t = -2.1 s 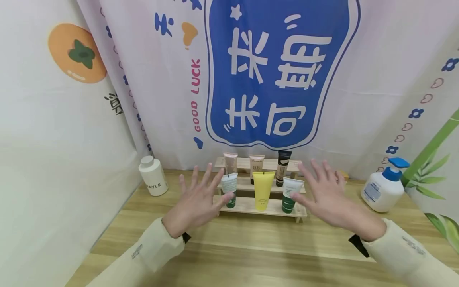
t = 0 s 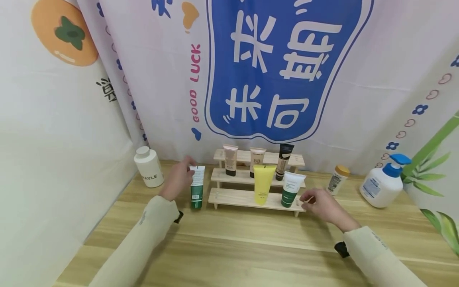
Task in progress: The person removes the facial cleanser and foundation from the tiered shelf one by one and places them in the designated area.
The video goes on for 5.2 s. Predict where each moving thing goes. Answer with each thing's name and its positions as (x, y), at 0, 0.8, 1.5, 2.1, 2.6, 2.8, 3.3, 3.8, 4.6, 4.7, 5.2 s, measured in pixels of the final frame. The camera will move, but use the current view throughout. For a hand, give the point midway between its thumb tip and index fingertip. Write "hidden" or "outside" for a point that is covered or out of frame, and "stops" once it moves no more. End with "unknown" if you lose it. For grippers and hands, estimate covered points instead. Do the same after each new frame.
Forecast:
yellow cleanser tube: (263, 184) (263, 184) (263, 184) (263, 184) (263, 185) (263, 184) (247, 183) (215, 175) (190, 180) (188, 181) (185, 189)
left hand: (189, 167) (196, 177) (194, 171) (250, 170) (258, 172) (256, 171) (238, 167) (205, 160) (180, 161) (179, 161) (178, 167)

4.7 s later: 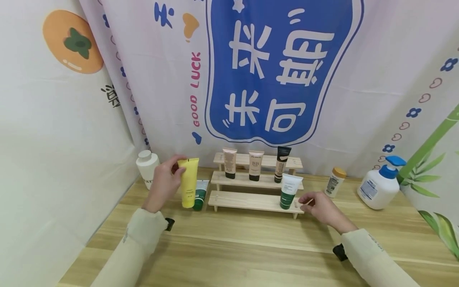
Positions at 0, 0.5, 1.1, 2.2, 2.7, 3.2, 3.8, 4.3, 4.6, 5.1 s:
yellow cleanser tube: (189, 183) (186, 191) stops
green and white cleanser tube: (289, 192) (289, 192) (289, 192) (289, 192) (289, 192) (289, 192) (289, 192) (289, 192) (288, 193) (279, 193)
left hand: (180, 163) (179, 170) (181, 173) (182, 175) (195, 165) (233, 177) (272, 180) (283, 180) (282, 181) (273, 180)

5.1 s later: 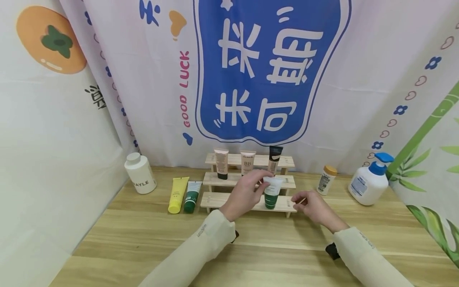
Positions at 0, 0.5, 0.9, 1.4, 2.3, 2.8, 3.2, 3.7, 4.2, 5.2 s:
green and white cleanser tube: (272, 193) (245, 191) (209, 183) (172, 185) (164, 195) (164, 200) (162, 201) (162, 196) stops
left hand: (265, 180) (237, 178) (200, 170) (165, 168) (158, 177) (159, 183) (158, 193) (153, 205) (158, 194) (212, 155)

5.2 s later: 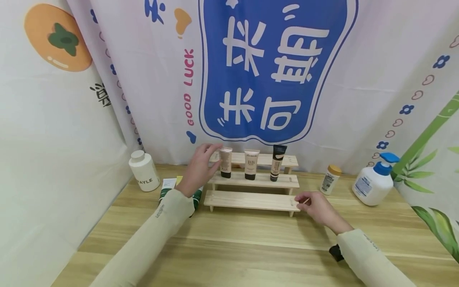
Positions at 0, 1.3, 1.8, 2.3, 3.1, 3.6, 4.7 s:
pink foundation tube with black cap: (226, 163) (202, 180) (190, 201) (184, 229) (183, 238) (184, 234) hidden
left hand: (216, 154) (195, 168) (185, 185) (182, 209) (182, 222) (183, 213) (245, 156)

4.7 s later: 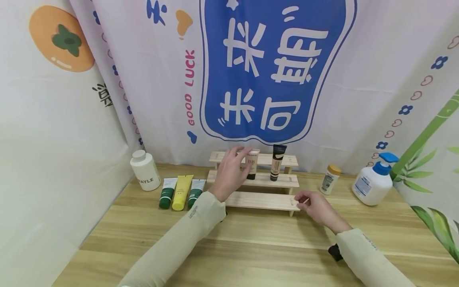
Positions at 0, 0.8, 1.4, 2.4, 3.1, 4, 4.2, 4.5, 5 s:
beige BB cream tube: (252, 164) (233, 165) (187, 178) (169, 235) (170, 234) (176, 222) stops
left hand: (245, 156) (227, 156) (183, 165) (167, 215) (166, 220) (217, 167) (238, 162) (261, 155) (274, 151)

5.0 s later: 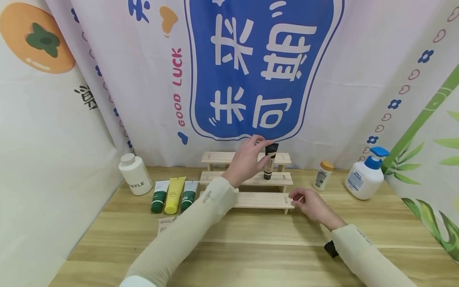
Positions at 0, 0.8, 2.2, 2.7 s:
black and beige foundation tube: (270, 161) (249, 165) (146, 230) (145, 243)
left hand: (266, 149) (242, 154) (143, 199) (140, 216)

